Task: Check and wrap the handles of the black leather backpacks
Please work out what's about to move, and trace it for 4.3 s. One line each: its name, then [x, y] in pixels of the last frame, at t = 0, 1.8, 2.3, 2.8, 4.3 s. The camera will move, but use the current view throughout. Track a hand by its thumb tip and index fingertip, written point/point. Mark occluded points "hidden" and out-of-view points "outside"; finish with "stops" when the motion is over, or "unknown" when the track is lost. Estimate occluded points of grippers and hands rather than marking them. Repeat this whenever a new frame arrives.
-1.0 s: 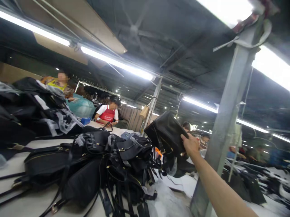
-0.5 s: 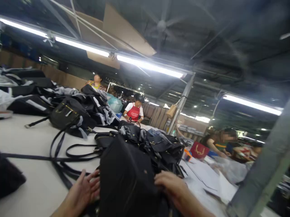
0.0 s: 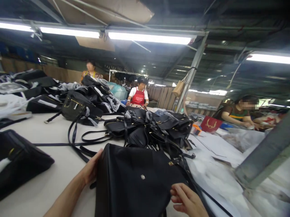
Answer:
black leather backpack with gold clasp: [135, 183] [130, 188] [131, 201] [123, 197] [129, 199]
left hand: [105, 151]/[111, 155] [118, 167]/[115, 184] unknown
right hand: [173, 184]/[169, 189] [153, 203]/[137, 182] [157, 181]/[146, 173] outside outside

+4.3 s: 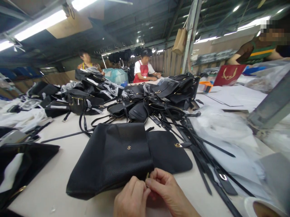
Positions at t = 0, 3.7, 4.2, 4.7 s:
black leather backpack with gold clasp: [122, 158] [153, 125] [151, 124] [143, 129]
left hand: [144, 188]/[145, 197] [122, 112]/[133, 119] [143, 98]/[143, 109] [136, 131]/[145, 139]

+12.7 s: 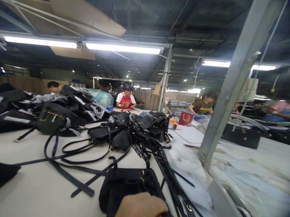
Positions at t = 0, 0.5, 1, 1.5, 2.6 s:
black leather backpack with gold clasp: [131, 190] [136, 214] [138, 207] stops
left hand: [165, 210]/outside outside outside outside outside

